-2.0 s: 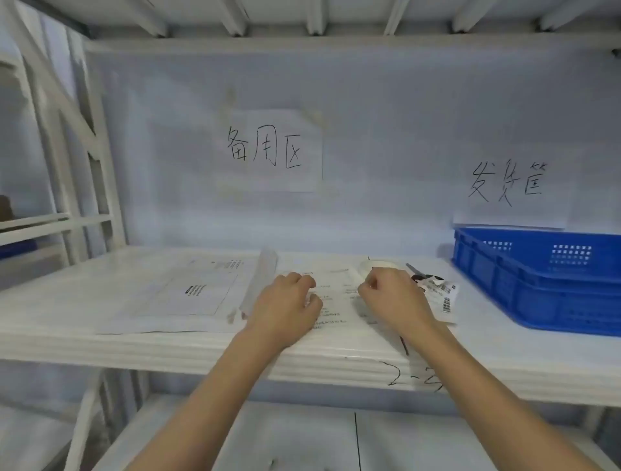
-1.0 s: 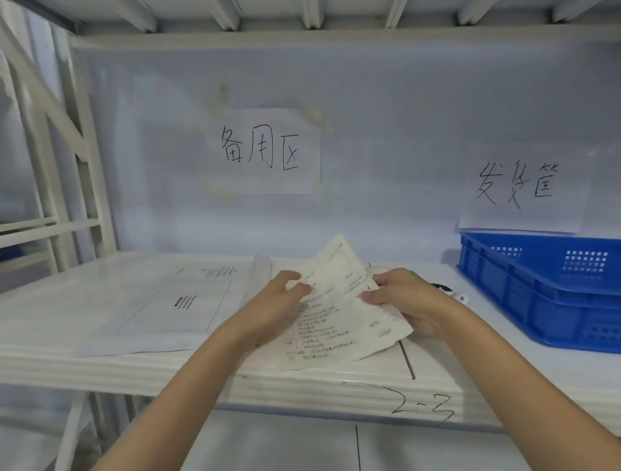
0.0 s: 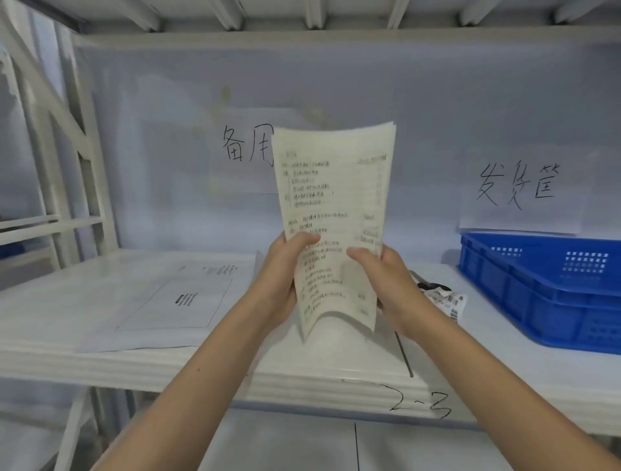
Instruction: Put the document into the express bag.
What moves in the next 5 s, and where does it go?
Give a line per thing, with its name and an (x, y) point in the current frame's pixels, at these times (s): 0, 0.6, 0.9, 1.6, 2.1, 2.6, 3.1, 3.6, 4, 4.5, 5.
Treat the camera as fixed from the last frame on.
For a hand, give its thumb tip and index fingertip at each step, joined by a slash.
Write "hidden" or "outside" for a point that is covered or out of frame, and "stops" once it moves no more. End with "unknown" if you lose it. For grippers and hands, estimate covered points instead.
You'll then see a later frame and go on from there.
handwritten paper sheets: (334, 228) (329, 239) (322, 241) (342, 246) (351, 236) (307, 252) (328, 262) (341, 271) (378, 271) (354, 225) (367, 233)
white express envelope: (180, 303) (180, 303) (180, 303) (188, 301) (200, 298) (243, 302) (247, 311) (247, 309) (247, 307) (246, 301) (245, 301)
left hand: (318, 237)/(326, 222) (313, 264)/(319, 255) (308, 276)/(312, 264) (246, 288)/(241, 281) (294, 301)/(292, 277) (342, 332)/(325, 297) (324, 312)/(306, 284) (323, 302)/(319, 281) (318, 300)/(303, 271) (320, 296)/(304, 268) (314, 297)/(304, 267)
right hand: (349, 249)/(337, 239) (353, 263)/(334, 259) (344, 269)/(328, 268) (366, 252)/(358, 249) (371, 249)/(360, 244) (329, 269)/(318, 265) (349, 281)/(341, 276) (368, 288)/(356, 281) (396, 277)/(385, 256) (376, 219)/(359, 209) (388, 218)/(369, 209)

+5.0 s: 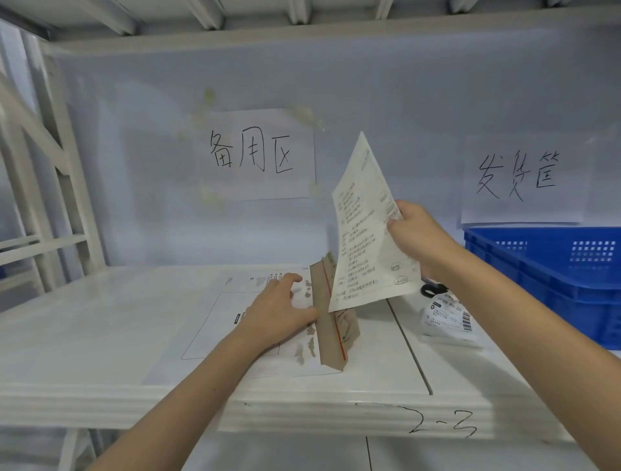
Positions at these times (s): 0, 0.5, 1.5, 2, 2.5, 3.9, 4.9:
handwritten paper sheets: (369, 238) (350, 258) (373, 248) (363, 236) (370, 236) (340, 295) (328, 296)
left hand: (316, 310)/(304, 276) (316, 307)/(303, 275) (323, 314)/(328, 302) (335, 304)/(317, 307) (330, 297)/(318, 305) (323, 283)/(319, 307) (301, 262)/(309, 297)
right hand: (391, 220)/(370, 212) (379, 257)/(361, 255) (399, 245)/(376, 239) (389, 243)/(370, 234) (393, 237)/(371, 231) (341, 274)/(338, 277) (340, 294)/(324, 293)

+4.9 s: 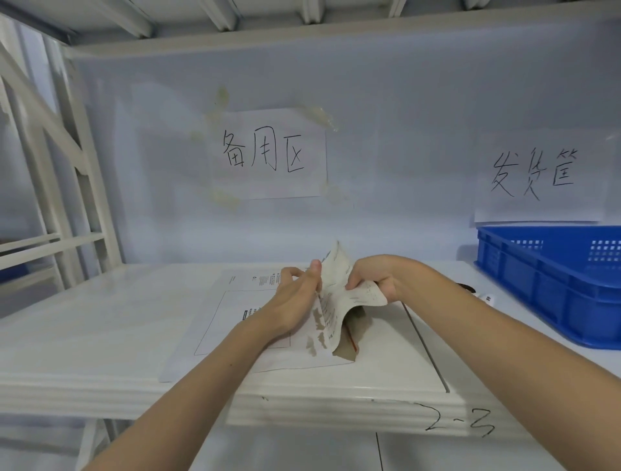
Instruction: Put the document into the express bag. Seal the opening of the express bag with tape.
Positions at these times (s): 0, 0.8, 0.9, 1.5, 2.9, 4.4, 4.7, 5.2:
handwritten paper sheets: (342, 294) (355, 316) (358, 319) (354, 322) hidden hidden hidden hidden
white express envelope: (254, 319) (270, 336) (276, 338) (282, 341) (300, 343) (322, 341) (326, 354) (350, 356)
white tape roll: (402, 279) (402, 279) (402, 279) (402, 279) (402, 279) (402, 279) (390, 275) (372, 248)
left hand: (315, 260)/(323, 295) (281, 286)/(281, 281) (287, 288)/(287, 285) (280, 279)/(283, 280) (270, 257)/(295, 280) (297, 298)/(284, 284) (305, 308)/(305, 299) (331, 317)/(321, 306)
right hand: (354, 292)/(337, 291) (357, 307)/(342, 303) (352, 314)/(336, 309) (363, 304)/(358, 303) (325, 295)/(335, 295) (350, 300)/(358, 307) (404, 281)/(405, 284) (383, 255)/(380, 258)

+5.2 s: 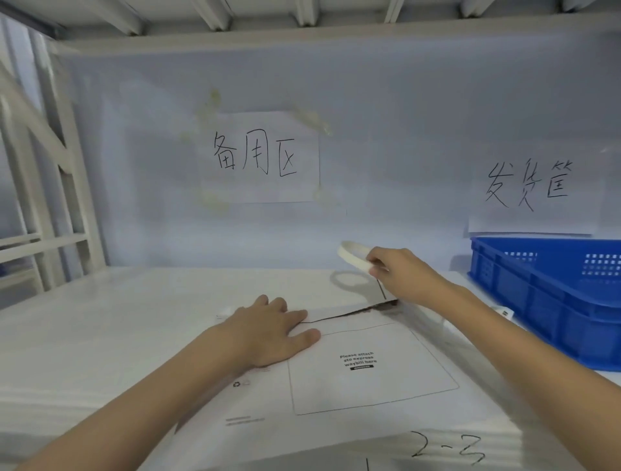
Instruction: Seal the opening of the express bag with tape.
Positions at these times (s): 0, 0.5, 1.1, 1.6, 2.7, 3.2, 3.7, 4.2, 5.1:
white tape roll: (362, 258) (305, 260) (301, 266) (299, 263) (288, 284) (301, 280) (312, 275) (306, 279) (288, 291)
left hand: (318, 330)/(309, 317) (293, 268)/(288, 234) (269, 253)/(274, 254) (267, 251)/(270, 259) (269, 253)/(273, 263) (271, 258)/(273, 265) (273, 266)/(280, 272) (278, 281)/(276, 284) (230, 311)/(224, 302)
right hand: (374, 265)/(370, 268) (326, 272)/(319, 275) (322, 288)/(315, 282) (310, 274)/(317, 273) (316, 290)/(313, 297) (315, 279)/(315, 291) (328, 260)/(322, 269) (321, 261)/(322, 266) (297, 275)/(303, 290)

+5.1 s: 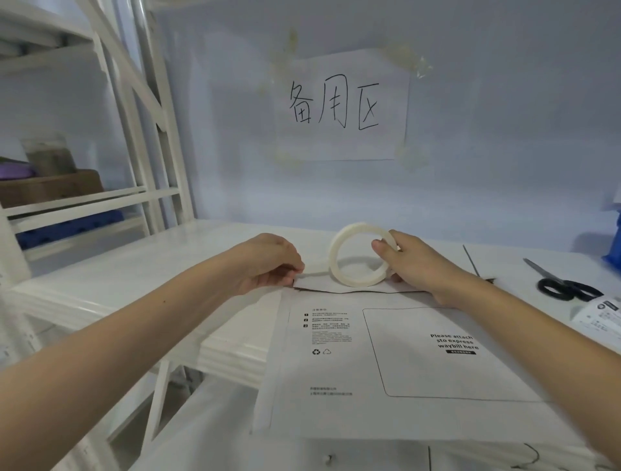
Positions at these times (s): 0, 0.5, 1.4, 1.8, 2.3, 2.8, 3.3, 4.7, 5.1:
white tape roll: (363, 255) (362, 260) (361, 262) (350, 255) (348, 259) stops
left hand: (300, 269)/(295, 260) (298, 289)/(301, 276) (291, 290)/(297, 279) (290, 292)/(296, 284) (292, 293)/(299, 285) (293, 293)/(300, 285) (291, 295)/(301, 285) (292, 296)/(302, 286) (296, 293)/(295, 284)
right hand: (373, 239)/(378, 256) (366, 246)/(379, 259) (374, 221)/(367, 253) (345, 216)/(346, 242) (342, 225)/(345, 250) (340, 220)/(364, 243) (337, 222)/(354, 238) (337, 226)/(361, 241) (334, 223)/(354, 239)

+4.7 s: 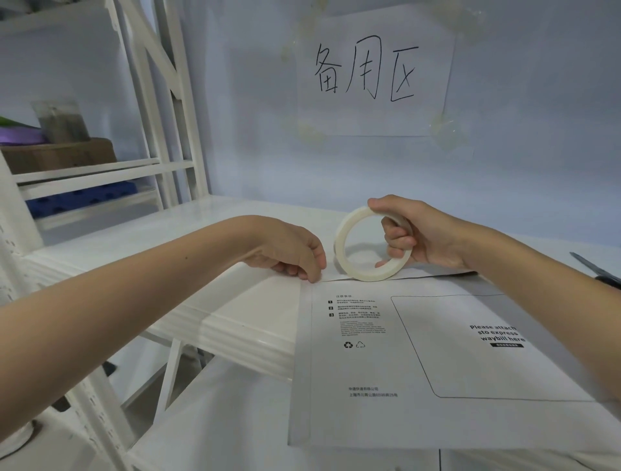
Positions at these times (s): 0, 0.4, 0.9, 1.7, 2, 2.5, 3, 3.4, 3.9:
white express envelope: (451, 350) (455, 348) (452, 346) (452, 344) (451, 346) (447, 341) (404, 329) (401, 331) (413, 315)
white tape roll: (373, 244) (371, 243) (370, 244) (367, 243) (395, 242) (443, 248) (434, 245) (427, 228) (433, 236)
left hand: (313, 281)/(324, 270) (317, 277)/(317, 268) (342, 277)/(314, 265) (340, 282)/(311, 268) (338, 280)/(311, 268) (336, 278)/(312, 266) (311, 264)/(295, 251) (309, 264)/(310, 249) (342, 247)/(308, 256)
right hand: (367, 206)/(394, 223) (364, 203)/(386, 221) (360, 208)/(387, 229) (367, 196)/(382, 228) (383, 195)/(405, 225) (417, 204)/(446, 230) (429, 207)/(447, 227) (430, 187)/(418, 211) (428, 202)/(422, 224)

